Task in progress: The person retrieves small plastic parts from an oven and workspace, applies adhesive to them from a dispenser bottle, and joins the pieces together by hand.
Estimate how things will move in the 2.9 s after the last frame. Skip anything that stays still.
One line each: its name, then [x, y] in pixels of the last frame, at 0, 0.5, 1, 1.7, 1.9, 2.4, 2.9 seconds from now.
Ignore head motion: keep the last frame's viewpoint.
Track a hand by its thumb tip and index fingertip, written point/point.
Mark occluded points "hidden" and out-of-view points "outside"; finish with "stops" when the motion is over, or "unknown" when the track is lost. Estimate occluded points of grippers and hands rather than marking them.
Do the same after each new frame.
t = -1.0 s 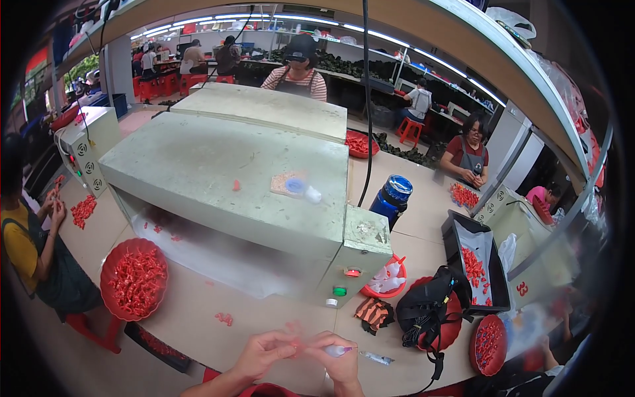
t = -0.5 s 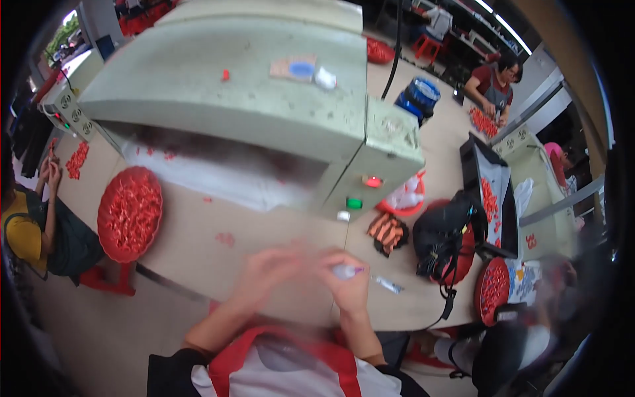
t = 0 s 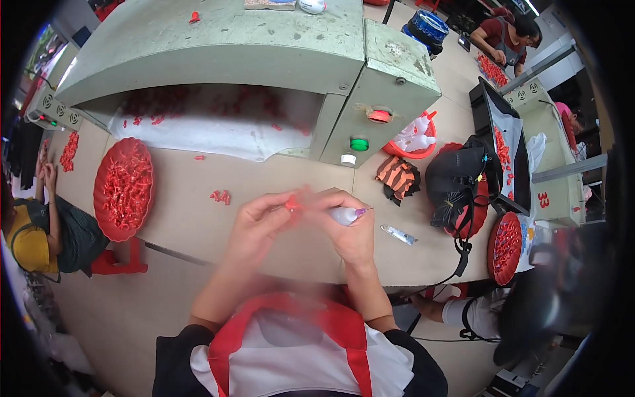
white adhesive dispenser bottle: [345, 215] [341, 212] [347, 216] [324, 258] [323, 258] stops
small red plastic part: [292, 204] [286, 208] [279, 210] [260, 199] stops
left hand: [285, 210]/[293, 192] [274, 205]/[301, 195] [275, 214]/[293, 196] [267, 216]/[259, 186] stops
right hand: [309, 214]/[313, 208] [304, 214]/[308, 205] [319, 219]/[324, 196] [305, 253]/[314, 234] stops

